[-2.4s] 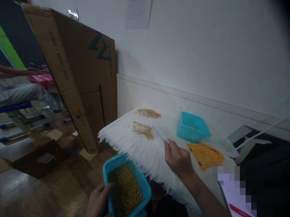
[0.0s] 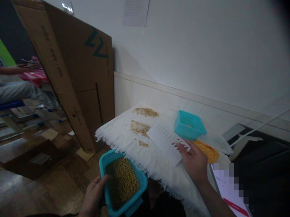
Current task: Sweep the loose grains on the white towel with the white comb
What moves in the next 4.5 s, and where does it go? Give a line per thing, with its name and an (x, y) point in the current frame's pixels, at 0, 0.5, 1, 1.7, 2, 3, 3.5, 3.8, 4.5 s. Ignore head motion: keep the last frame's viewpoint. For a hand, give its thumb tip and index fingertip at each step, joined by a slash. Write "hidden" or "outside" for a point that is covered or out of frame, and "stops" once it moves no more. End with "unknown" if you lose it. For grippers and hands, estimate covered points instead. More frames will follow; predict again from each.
white slotted plastic comb: (167, 142) (169, 153) (165, 156) (158, 154) (152, 154) (165, 151) (161, 151) (157, 151) (160, 146)
right hand: (175, 142)/(175, 141) (175, 148)/(178, 150) (172, 150)/(174, 152) (165, 146)/(166, 150) (160, 146)/(160, 148) (172, 146)/(174, 148) (169, 145)/(169, 147) (164, 144)/(166, 147) (166, 140)/(169, 142)

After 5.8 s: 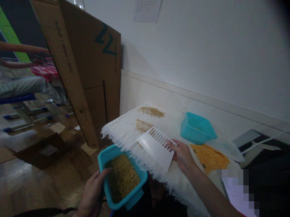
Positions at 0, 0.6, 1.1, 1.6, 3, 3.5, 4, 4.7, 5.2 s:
white slotted plastic comb: (156, 147) (158, 148) (168, 137) (164, 142) (165, 156) (164, 159) (163, 161) (164, 164) (161, 161)
teal container of beans: (122, 177) (123, 177) (126, 180) (127, 180) stops
left hand: (114, 168)/(109, 172) (117, 169)/(112, 172) (119, 173)/(113, 177) (121, 174)/(117, 176) (122, 174)/(116, 178) stops
right hand: (163, 141)/(165, 143) (167, 141)/(167, 142) (177, 139)/(175, 139) (174, 147)/(169, 144) (179, 163)/(172, 160) (178, 167)/(171, 164) (179, 170)/(170, 165) (180, 165)/(170, 165) (180, 167)/(171, 166)

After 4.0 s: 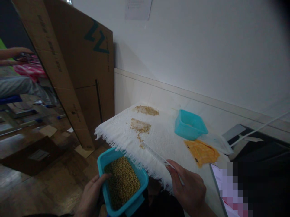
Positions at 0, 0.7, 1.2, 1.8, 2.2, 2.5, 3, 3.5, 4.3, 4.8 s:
white slotted plastic comb: (157, 158) (157, 161) (155, 159) (148, 160) (155, 151) (154, 147) (156, 152) (156, 153) (146, 160) (151, 143)
right hand: (172, 166)/(164, 162) (173, 161)/(164, 161) (172, 162)/(164, 163) (163, 167)/(156, 164) (168, 155)/(163, 154) (167, 150)/(163, 149) (169, 153)/(164, 152) (169, 155)/(164, 154) (161, 161)/(156, 160) (162, 145)/(158, 144)

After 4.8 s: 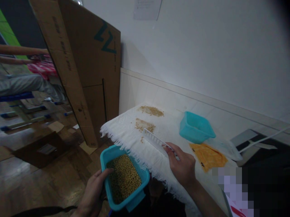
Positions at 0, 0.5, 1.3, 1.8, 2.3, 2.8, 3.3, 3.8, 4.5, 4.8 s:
white slotted plastic comb: (157, 143) (153, 146) (158, 139) (154, 142) (147, 152) (169, 139) (161, 140) (162, 141) (162, 148) (163, 151)
teal container of beans: (125, 177) (125, 177) (124, 177) (123, 176) (122, 174) stops
right hand: (168, 146)/(164, 146) (166, 148)/(161, 148) (168, 141)/(164, 141) (164, 143)/(159, 143) (160, 153)/(154, 153) (177, 140)/(175, 139) (171, 142)/(167, 141) (171, 146)/(167, 144) (173, 151)/(169, 149) (174, 154)/(170, 153)

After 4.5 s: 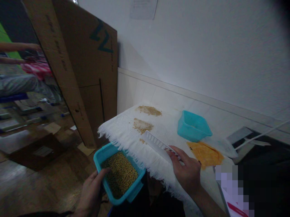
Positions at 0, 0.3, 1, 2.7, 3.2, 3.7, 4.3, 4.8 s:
white slotted plastic comb: (159, 147) (160, 150) (160, 153) (156, 146) (151, 144) (148, 154) (160, 141) (164, 131)
right hand: (170, 150)/(167, 148) (172, 153)/(167, 152) (173, 157)/(169, 154) (167, 151)/(162, 150) (162, 148)/(157, 146) (162, 155)/(157, 154) (165, 137)/(165, 137) (168, 125)/(171, 126)

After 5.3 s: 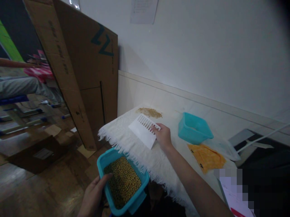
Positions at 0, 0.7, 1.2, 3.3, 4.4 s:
white slotted plastic comb: (144, 130) (136, 126) (153, 132) (160, 147) (160, 155)
small pile of loose grains: (141, 128) (141, 128) (141, 128) (145, 133) (145, 133)
right hand: (150, 124)/(151, 126) (142, 122)/(143, 122) (159, 127)/(160, 129) (170, 157)/(165, 152) (174, 162)/(167, 158)

